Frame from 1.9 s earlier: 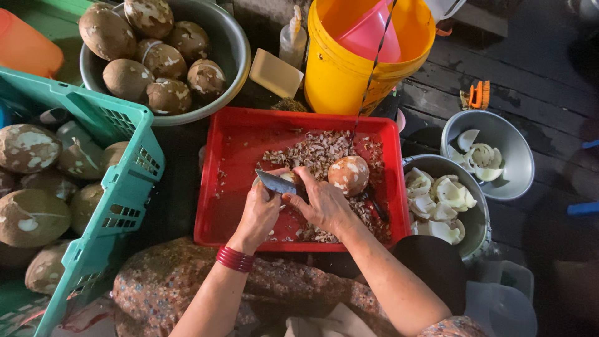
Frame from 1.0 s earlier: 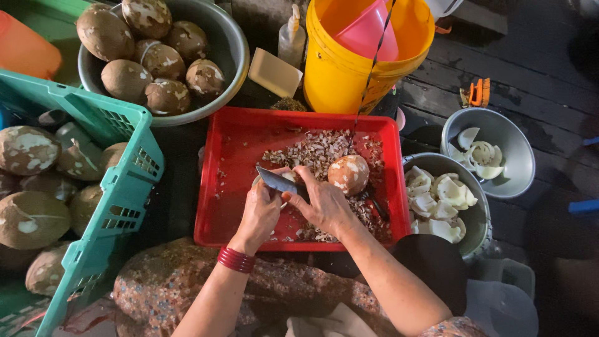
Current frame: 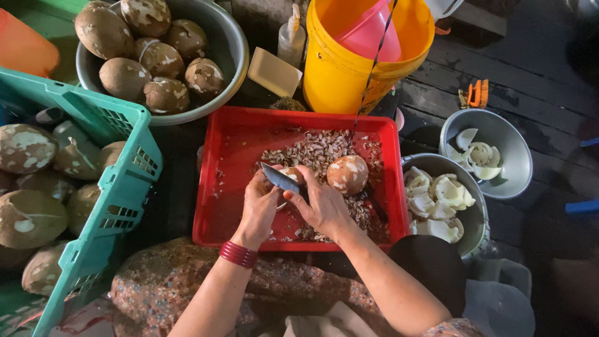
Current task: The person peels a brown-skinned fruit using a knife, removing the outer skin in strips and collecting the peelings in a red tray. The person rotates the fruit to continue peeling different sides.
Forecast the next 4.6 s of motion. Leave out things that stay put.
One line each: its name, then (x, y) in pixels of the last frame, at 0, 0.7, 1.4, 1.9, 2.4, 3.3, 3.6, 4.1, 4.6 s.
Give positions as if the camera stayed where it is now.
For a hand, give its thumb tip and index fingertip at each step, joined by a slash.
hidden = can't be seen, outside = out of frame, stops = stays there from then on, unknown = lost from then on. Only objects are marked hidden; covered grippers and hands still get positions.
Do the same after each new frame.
knife with wooden handle: (288, 184) (296, 164) (299, 167) (293, 181) (300, 174) (302, 189) stops
small piece of coconut flesh: (290, 177) (292, 185) (294, 184) (286, 185) (291, 179) (278, 191) (323, 171) hidden hidden
short cream cup-like ring stand: (269, 188) (269, 188) (269, 188) (269, 188) (269, 188) (269, 188) (269, 188) (269, 188) (277, 204)
left hand: (281, 183)/(281, 168) (294, 188)/(292, 175) (293, 192)/(292, 177) (287, 191)/(283, 174) (288, 190)/(287, 172) (280, 184)/(271, 166) (276, 182)/(269, 165) (255, 178)/(249, 166) (256, 196)/(257, 183)
right hand: (285, 193)/(298, 166) (300, 173)/(298, 180) (299, 176)/(306, 184) (290, 188)/(298, 180) (308, 180)/(300, 175) (299, 192)/(272, 166) (325, 180)/(316, 167) (331, 208)/(325, 202) (323, 194)/(318, 191)

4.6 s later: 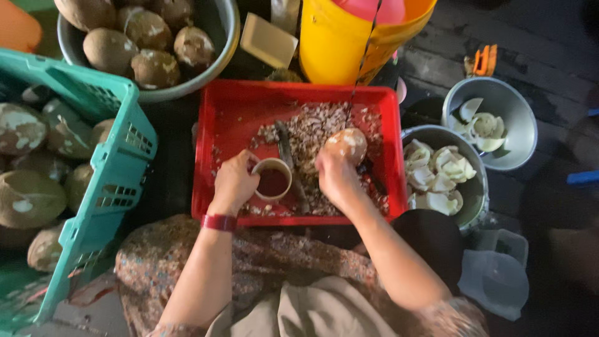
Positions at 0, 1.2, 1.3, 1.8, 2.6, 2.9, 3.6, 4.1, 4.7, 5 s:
knife with wooden handle: (291, 167) (291, 167) (281, 161) (321, 149) hidden hidden (239, 189) (214, 230) (324, 221) (316, 263)
whole brown-skinned coconut: (345, 148) (267, 168) (264, 169) (262, 167) (262, 166) (259, 166) (267, 168) (264, 167) (275, 169) (267, 167)
left hand: (253, 173)/(254, 160) (290, 189)/(248, 132) (284, 192)/(233, 136) (278, 189)/(252, 140) (279, 182)/(250, 144) (281, 181)/(251, 145) (288, 182)/(253, 146) (280, 171)/(255, 144) (286, 189)/(262, 142) (281, 185)/(252, 142)
right hand: (321, 170)/(316, 167) (285, 189)/(280, 157) (292, 189)/(302, 151) (328, 154)/(338, 125) (274, 192)/(290, 145) (271, 186)/(285, 142) (273, 163)/(289, 146) (269, 176)/(289, 145) (301, 147)/(292, 149) (293, 158)/(285, 157)

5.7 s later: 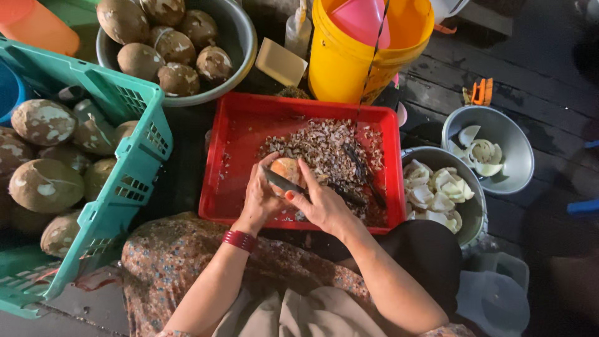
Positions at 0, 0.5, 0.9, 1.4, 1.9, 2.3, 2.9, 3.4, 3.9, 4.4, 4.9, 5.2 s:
knife with wooden handle: (292, 187) (292, 192) (321, 198) (325, 209) (321, 207) (318, 210) (293, 190) (323, 206) (293, 191) (289, 183) (325, 204) (292, 184)
left hand: (301, 197)/(277, 154) (300, 199)/(277, 160) (308, 200)/(276, 154) (294, 203)/(274, 159) (289, 204)/(268, 158) (295, 209)/(274, 155) (299, 203)/(277, 154) (300, 199)/(278, 158) (298, 206)/(282, 155) (298, 204)/(281, 155) (293, 200)/(273, 153) (299, 197)/(280, 152)
right hand: (289, 195)/(304, 160) (288, 200)/(309, 163) (303, 162)/(298, 167) (309, 166)/(303, 171) (314, 168)/(308, 179) (307, 172)/(297, 178) (290, 197)/(307, 167) (315, 167)/(305, 167) (289, 199)/(304, 162) (289, 192)/(305, 166) (312, 162)/(306, 170) (292, 194)/(308, 162)

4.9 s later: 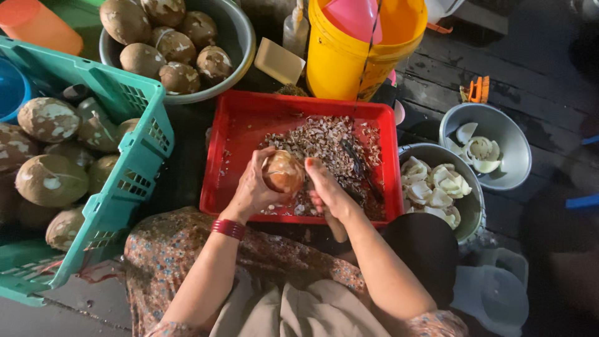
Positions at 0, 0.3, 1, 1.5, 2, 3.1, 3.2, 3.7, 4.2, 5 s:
knife with wooden handle: (324, 201) (291, 182) (291, 156) (292, 183) (290, 166) (287, 165) (287, 162) (294, 181) (295, 158) (295, 152)
whole brown-skinned coconut: (284, 172) (284, 172) (287, 177) (285, 173) (286, 178) (288, 172) (287, 173) (288, 172) (292, 180) (292, 181)
left hand: (292, 197)/(272, 151) (298, 194)/(279, 150) (301, 198)/(277, 156) (294, 199)/(279, 153) (295, 205)/(282, 154) (301, 197)/(283, 155) (299, 198)/(280, 156) (300, 198)/(280, 152) (303, 201)/(286, 158) (302, 199)/(288, 158)
right hand: (310, 160)/(305, 169) (291, 191)/(307, 160) (292, 160)/(297, 162) (288, 190)/(303, 153) (285, 175)/(297, 157) (280, 172)/(294, 158) (287, 170)/(298, 150) (287, 189)/(307, 151) (295, 166)/(307, 163) (294, 160)/(309, 154)

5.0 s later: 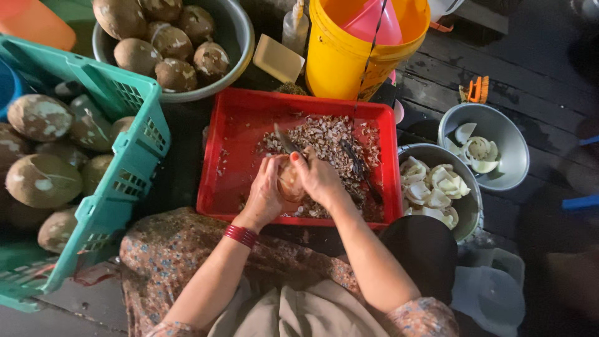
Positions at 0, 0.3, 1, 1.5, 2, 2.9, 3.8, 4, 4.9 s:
knife with wooden handle: (293, 151) (300, 169) (299, 151) (292, 184) (320, 200) (329, 198) (322, 201) (321, 197) (338, 163)
whole brown-skinned coconut: (290, 181) (286, 176) (291, 176) (286, 171) (288, 173) (281, 173) (283, 174) stops
left hand: (300, 199)/(286, 157) (301, 198)/(281, 154) (304, 195)/(284, 154) (296, 188)/(280, 149) (303, 193)/(278, 153) (290, 200)/(264, 149) (290, 197)/(269, 155) (289, 196)/(264, 145) (301, 200)/(263, 160)
right hand: (293, 159)/(307, 152) (298, 174)/(308, 153) (294, 156)/(304, 159) (288, 191)/(311, 152) (309, 152)/(300, 158) (325, 167)/(314, 152) (315, 167)/(301, 159) (313, 168)/(308, 159) (334, 167)/(345, 157)

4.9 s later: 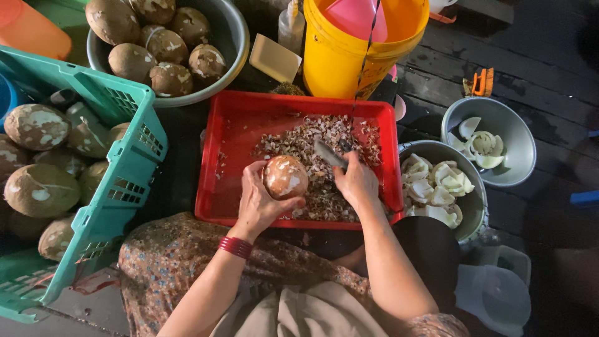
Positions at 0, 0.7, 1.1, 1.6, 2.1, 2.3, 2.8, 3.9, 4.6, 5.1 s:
knife with wooden handle: (338, 162) (326, 163) (290, 188) (288, 185) (308, 166) (291, 190) (292, 180) (297, 185) (303, 179) (322, 200)
left hand: (300, 201)/(262, 161) (301, 191)/(274, 152) (297, 193)/(279, 153) (296, 193)/(279, 154) (297, 203)/(282, 154) (294, 192)/(277, 152) (298, 196)/(281, 158) stops
right hand: (335, 166)/(345, 156) (322, 176)/(326, 148) (286, 200)/(303, 154) (281, 192)/(302, 158) (303, 171)/(312, 153) (283, 200)/(304, 156) (285, 186)/(304, 153) (292, 190)/(309, 160) (294, 183)/(304, 151) (303, 167)/(303, 165)

